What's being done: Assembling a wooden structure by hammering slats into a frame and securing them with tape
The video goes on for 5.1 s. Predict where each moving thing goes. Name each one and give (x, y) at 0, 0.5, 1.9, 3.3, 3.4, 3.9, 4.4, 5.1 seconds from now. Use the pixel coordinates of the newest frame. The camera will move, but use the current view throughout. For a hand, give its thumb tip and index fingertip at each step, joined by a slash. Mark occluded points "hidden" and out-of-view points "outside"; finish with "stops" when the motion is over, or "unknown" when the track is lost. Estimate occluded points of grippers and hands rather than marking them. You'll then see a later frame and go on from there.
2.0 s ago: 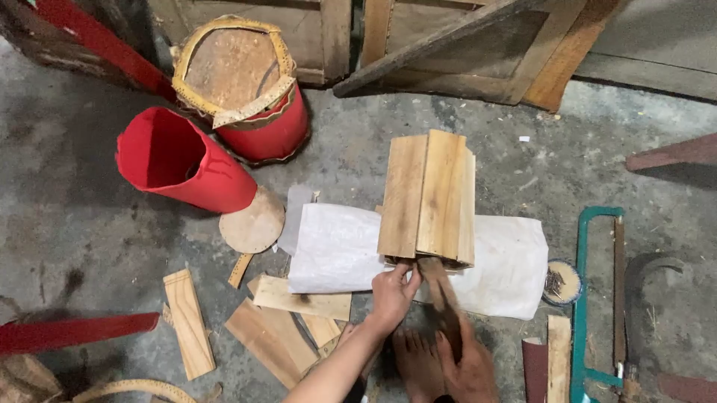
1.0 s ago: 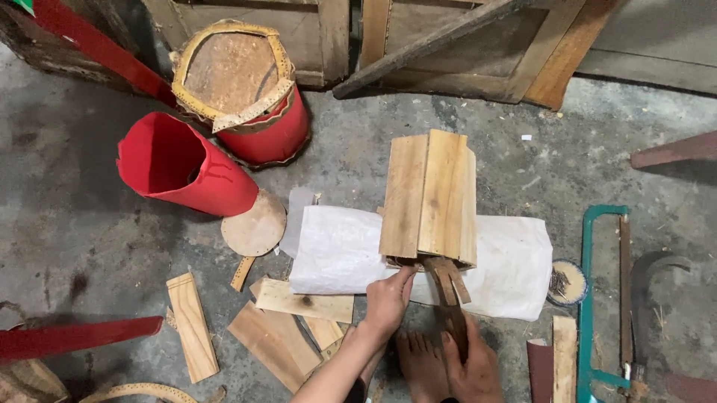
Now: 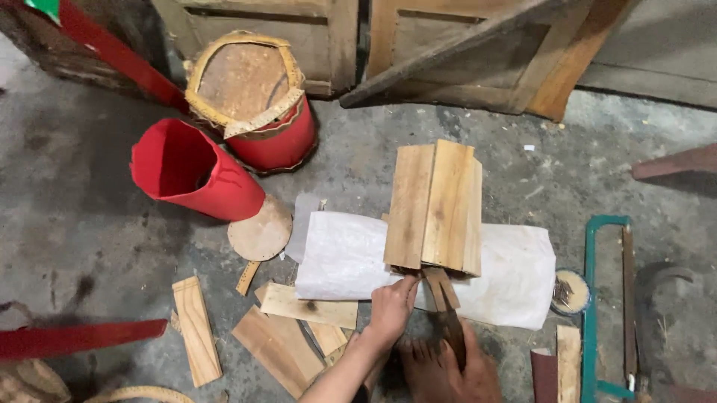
claw hammer: (446, 310) (449, 311) (446, 309) (445, 307) (451, 309) (478, 356) hidden hidden
right hand: (445, 352)/(457, 321) (447, 350)/(462, 320) (445, 348)/(456, 318) (445, 350)/(456, 320) (450, 353)/(466, 322) (406, 366)/(409, 343) (403, 370)/(406, 347) (450, 264)/(473, 233)

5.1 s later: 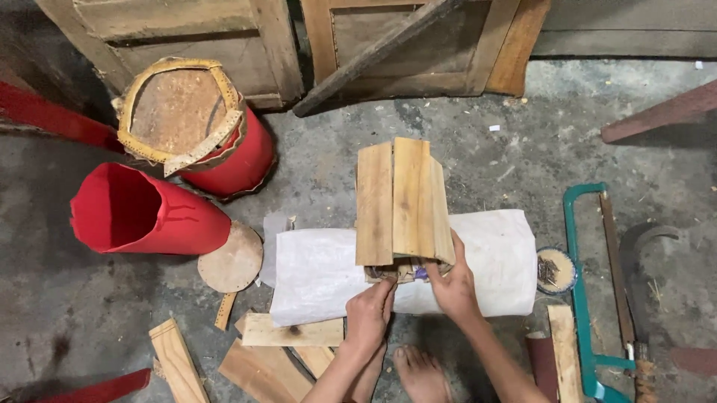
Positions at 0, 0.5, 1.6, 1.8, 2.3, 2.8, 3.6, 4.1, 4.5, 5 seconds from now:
wooden slat cylinder frame: (403, 209) (410, 209) (408, 214) (407, 215) (410, 217) (412, 219) (401, 236) (372, 276) (387, 305) (398, 310)
left hand: (391, 293)/(392, 281) (371, 304)/(381, 295) (368, 211)/(373, 218) (369, 208)/(373, 215) (365, 225)/(372, 222) (375, 230)/(372, 224) (332, 228)/(359, 215) (318, 259)/(344, 253) (345, 297)/(348, 255) (347, 384)/(354, 270)
right hand: (429, 265)/(448, 230) (438, 266)/(447, 237) (427, 263)/(437, 244) (427, 262)/(437, 245) (435, 263)/(436, 249) (448, 268)/(437, 266) (448, 295)/(461, 261) (431, 289)/(431, 281) (422, 321)/(447, 260) unknown

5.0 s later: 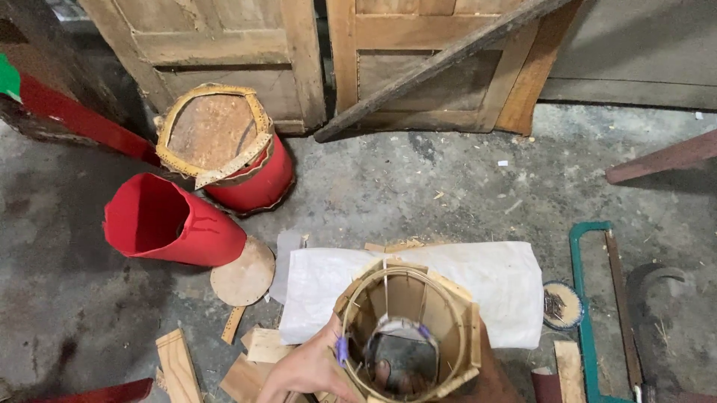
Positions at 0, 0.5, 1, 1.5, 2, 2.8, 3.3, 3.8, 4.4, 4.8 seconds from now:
wooden slat cylinder frame: (406, 332) (427, 332) (424, 331) (430, 324) (446, 333) (433, 328) (432, 326) (417, 318) (416, 292) (413, 283)
left hand: outside/(364, 291) (391, 369)/(379, 268) (388, 356)/(376, 267) (394, 357)/(382, 265) (402, 360)/(395, 276) (397, 360)/(390, 264) (398, 358)/(392, 263) (399, 333)/(380, 253) (396, 259)/(376, 261) (388, 252)/(391, 257)

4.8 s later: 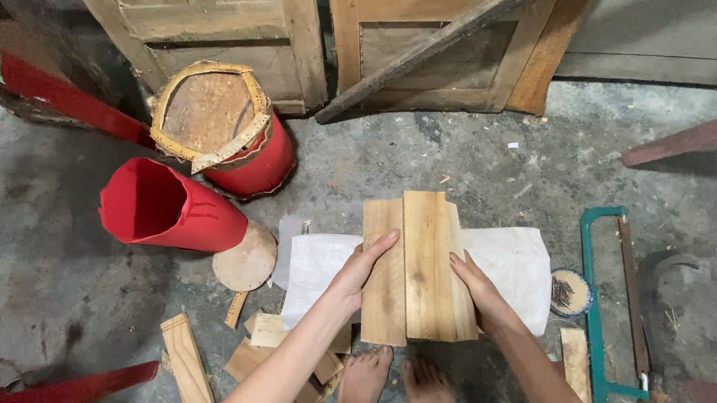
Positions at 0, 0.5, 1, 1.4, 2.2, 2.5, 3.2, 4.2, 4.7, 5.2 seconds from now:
wooden slat cylinder frame: (418, 269) (430, 248) (436, 253) (441, 252) (441, 246) (436, 245) (435, 243) (431, 242) stops
left hand: (393, 237)/(396, 242) (411, 275)/(380, 196) (401, 311)/(385, 211) (405, 310)/(394, 211) (414, 305)/(393, 206) (411, 300)/(389, 205) (413, 293)/(388, 203) (413, 288)/(389, 201) (413, 301)/(384, 200) (412, 296)/(387, 201)
right hand: (454, 264)/(454, 252) (460, 289)/(469, 228) (465, 307)/(478, 228) (497, 325)/(481, 245) (462, 291)/(482, 219) (463, 298)/(480, 218) (456, 288)/(474, 214) (455, 280)/(473, 210) (445, 305)/(475, 212) (441, 303)/(471, 211)

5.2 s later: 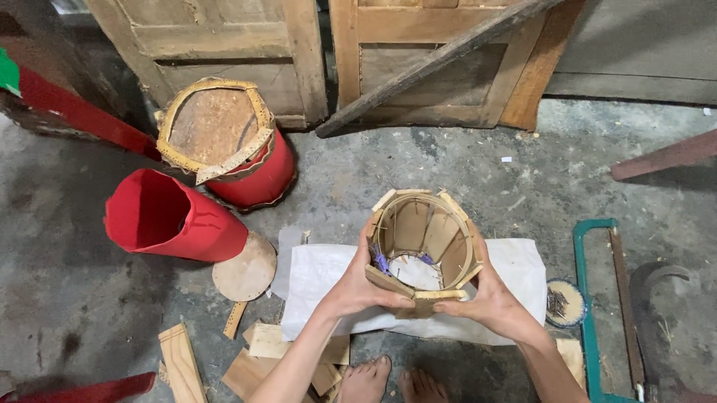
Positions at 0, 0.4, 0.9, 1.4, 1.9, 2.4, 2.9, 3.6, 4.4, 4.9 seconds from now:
wooden slat cylinder frame: (423, 252) (429, 260) (436, 308) (456, 276) (447, 282) (435, 288) (432, 290) (432, 284) (422, 268) (420, 255)
left hand: (409, 306)/(383, 214) (416, 326)/(376, 220) (433, 283)/(398, 248) (414, 250)/(391, 251) (431, 267)/(389, 248) (435, 285)/(381, 252) (431, 279)/(377, 253) (436, 276)/(379, 251) (416, 243)/(370, 249) (392, 213)/(388, 238)
right hand: (437, 313)/(464, 223) (449, 328)/(467, 258) (479, 285)/(464, 263) (482, 212)/(467, 237) (480, 228)/(461, 243) (476, 238)/(453, 242) (475, 243)/(455, 241) (475, 241)/(453, 242) (448, 225)/(452, 225) (425, 203)/(436, 218)

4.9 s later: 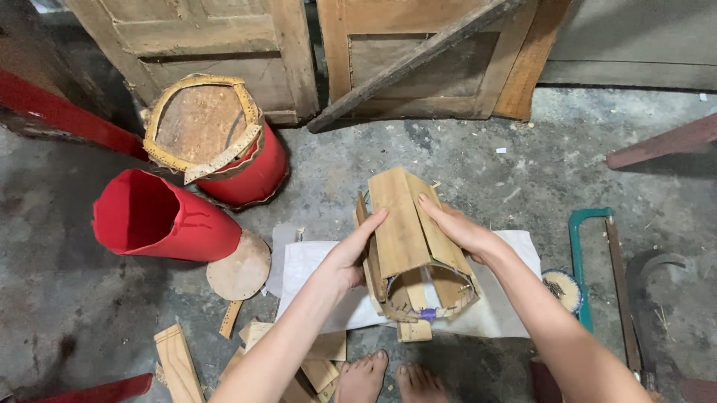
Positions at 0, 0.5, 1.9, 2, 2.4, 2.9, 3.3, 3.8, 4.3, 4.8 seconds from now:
wooden slat cylinder frame: (416, 249) (411, 247) (411, 250) (412, 251) (410, 251) (414, 246) (411, 246) (413, 242) (412, 238) (406, 231)
left hand: (385, 207)/(383, 232) (379, 208)/(379, 230) (388, 226)/(366, 233) (386, 230)/(365, 236) (383, 227)/(364, 234) (391, 221)/(366, 227) (388, 226)/(367, 233) (381, 226)/(384, 241) (371, 222)/(385, 238) (360, 208)/(379, 227)
right hand: (420, 196)/(431, 211) (415, 197)/(428, 211) (445, 225)/(433, 234) (444, 224)/(433, 233) (443, 222)/(426, 243) (448, 220)/(432, 245) (444, 220)/(427, 244) (454, 219)/(428, 247) (448, 211)/(422, 238) (449, 210)/(414, 248)

